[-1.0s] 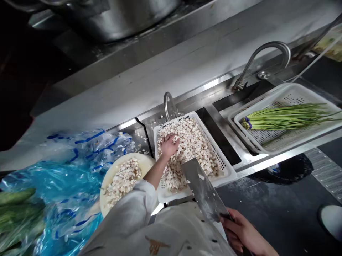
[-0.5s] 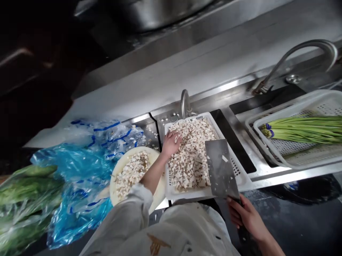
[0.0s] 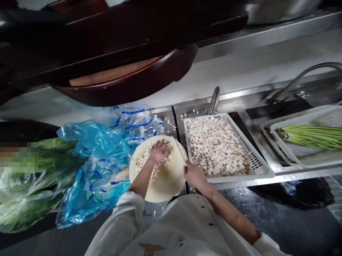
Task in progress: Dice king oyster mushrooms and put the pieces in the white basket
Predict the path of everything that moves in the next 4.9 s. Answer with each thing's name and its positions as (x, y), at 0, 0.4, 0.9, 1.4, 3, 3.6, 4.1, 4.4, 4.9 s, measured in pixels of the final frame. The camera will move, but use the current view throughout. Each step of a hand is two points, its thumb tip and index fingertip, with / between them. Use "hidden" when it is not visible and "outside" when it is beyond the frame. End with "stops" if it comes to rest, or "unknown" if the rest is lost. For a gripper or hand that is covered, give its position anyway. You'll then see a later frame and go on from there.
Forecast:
steel cleaver with black handle: (181, 152) (177, 171) (197, 172) (254, 168) (164, 184) (237, 167) (263, 154) (216, 153) (156, 151)
pile of diced mushroom: (152, 159) (150, 162) (151, 162) (151, 162) (145, 162) (147, 161) (147, 161) (147, 161) (147, 157)
left hand: (169, 149)/(168, 142) (170, 160)/(170, 154) (194, 148)/(194, 144) (229, 136)/(229, 135) (159, 167)/(159, 163) (224, 148)/(224, 143) (235, 154)/(236, 149) (178, 166)/(174, 159) (152, 162)/(140, 149)
right hand: (185, 167)/(185, 166) (177, 188)/(180, 191) (200, 186)/(202, 185) (265, 192)/(265, 197) (164, 193)/(171, 195) (237, 188)/(238, 190) (268, 179)/(268, 184) unknown

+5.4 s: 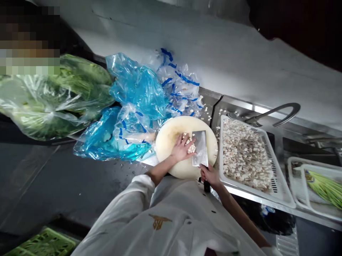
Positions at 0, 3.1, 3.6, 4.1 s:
steel cleaver with black handle: (200, 149) (198, 145) (198, 145) (165, 148)
king oyster mushroom: (143, 137) hidden hidden (107, 109)
clear plastic bag with blue print: (132, 127) hidden hidden (62, 121)
right hand: (200, 164)/(202, 169) (202, 160)/(200, 163) (201, 161)/(202, 167) (177, 160)/(185, 165)

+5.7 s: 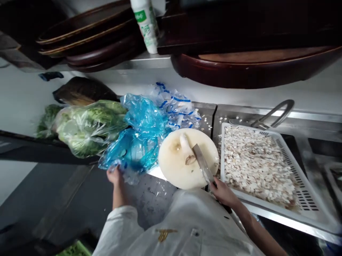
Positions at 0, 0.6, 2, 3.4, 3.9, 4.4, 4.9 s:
steel cleaver with black handle: (203, 163) (193, 153) (191, 161) (185, 154) (185, 153) (182, 155) (182, 152)
king oyster mushroom: (186, 148) (186, 148) (183, 158) stops
clear plastic bag with blue print: (126, 171) (138, 151) stops
left hand: (111, 155)/(114, 161) (168, 152)/(170, 142) (181, 164)/(184, 156) (182, 165)/(182, 157) stops
right hand: (210, 181)/(208, 179) (200, 170)/(200, 170) (199, 177)/(201, 182) (191, 170)/(195, 176) (187, 167)/(191, 171) (188, 169)/(193, 175) (185, 166)/(189, 171)

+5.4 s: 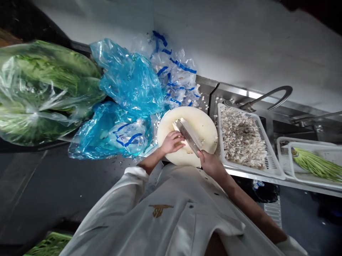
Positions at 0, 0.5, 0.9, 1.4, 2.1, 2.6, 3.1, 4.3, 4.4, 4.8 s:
steel cleaver with black handle: (188, 137) (187, 136) (182, 133) (203, 130) (209, 138) (208, 138) (202, 134) (194, 130) (194, 131) (198, 127)
king oyster mushroom: (183, 137) (182, 136) (184, 132) (187, 134) (189, 136) (187, 137) (191, 138) (190, 136) (189, 138) (191, 135)
left hand: (185, 146)/(185, 141) (185, 146)/(185, 141) (184, 144)/(183, 139) (179, 144)/(187, 135) (179, 141)/(189, 134) (175, 145)/(186, 138) (191, 140)/(192, 133) (190, 138)/(190, 132) (189, 138)/(190, 132) (186, 140)/(188, 133)
right hand: (199, 152)/(200, 157) (196, 153)/(198, 156) (188, 146)/(190, 150) (209, 149)/(206, 152) (212, 154)/(210, 156) (212, 156)/(210, 152) (210, 149)/(208, 150) (202, 142)/(202, 144) stops

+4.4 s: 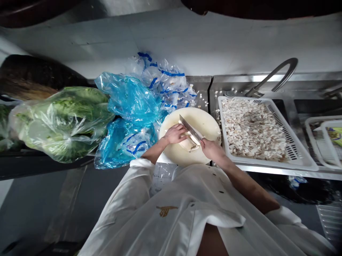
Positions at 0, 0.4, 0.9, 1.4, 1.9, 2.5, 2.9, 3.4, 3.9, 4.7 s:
steel cleaver with black handle: (192, 130) (194, 126) (186, 134) (184, 135) (183, 137) (180, 136) (187, 135) (189, 134) (184, 139) (181, 131)
king oyster mushroom: (189, 137) (190, 134) (187, 135) (185, 136) (185, 135) (185, 132) (187, 135) (185, 132) stops
left hand: (188, 138)/(189, 132) (185, 140)/(186, 133) (185, 149)/(184, 140) (184, 147)/(184, 140) (181, 146)/(183, 141) (180, 146)/(182, 141) (180, 145)/(183, 139) (179, 146)/(180, 141) stops
right hand: (200, 141)/(202, 143) (202, 139)/(203, 141) (198, 147)/(200, 149) (194, 146)/(197, 148) (192, 148)/(196, 150) (192, 148)/(196, 150) (196, 145)/(199, 148) (200, 145)/(202, 149) (196, 151)/(198, 154) (191, 141)/(193, 146)

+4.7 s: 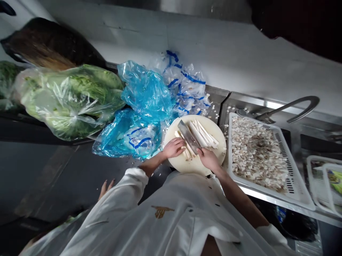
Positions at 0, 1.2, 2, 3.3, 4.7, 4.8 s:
steel cleaver with black handle: (189, 137) hidden (213, 136) (206, 134) (197, 137) (195, 137)
left hand: (185, 149)/(186, 147) (200, 140)/(190, 128) (201, 151)/(195, 132) (198, 151)/(191, 133) (192, 150)/(186, 136) (191, 151)/(185, 137)

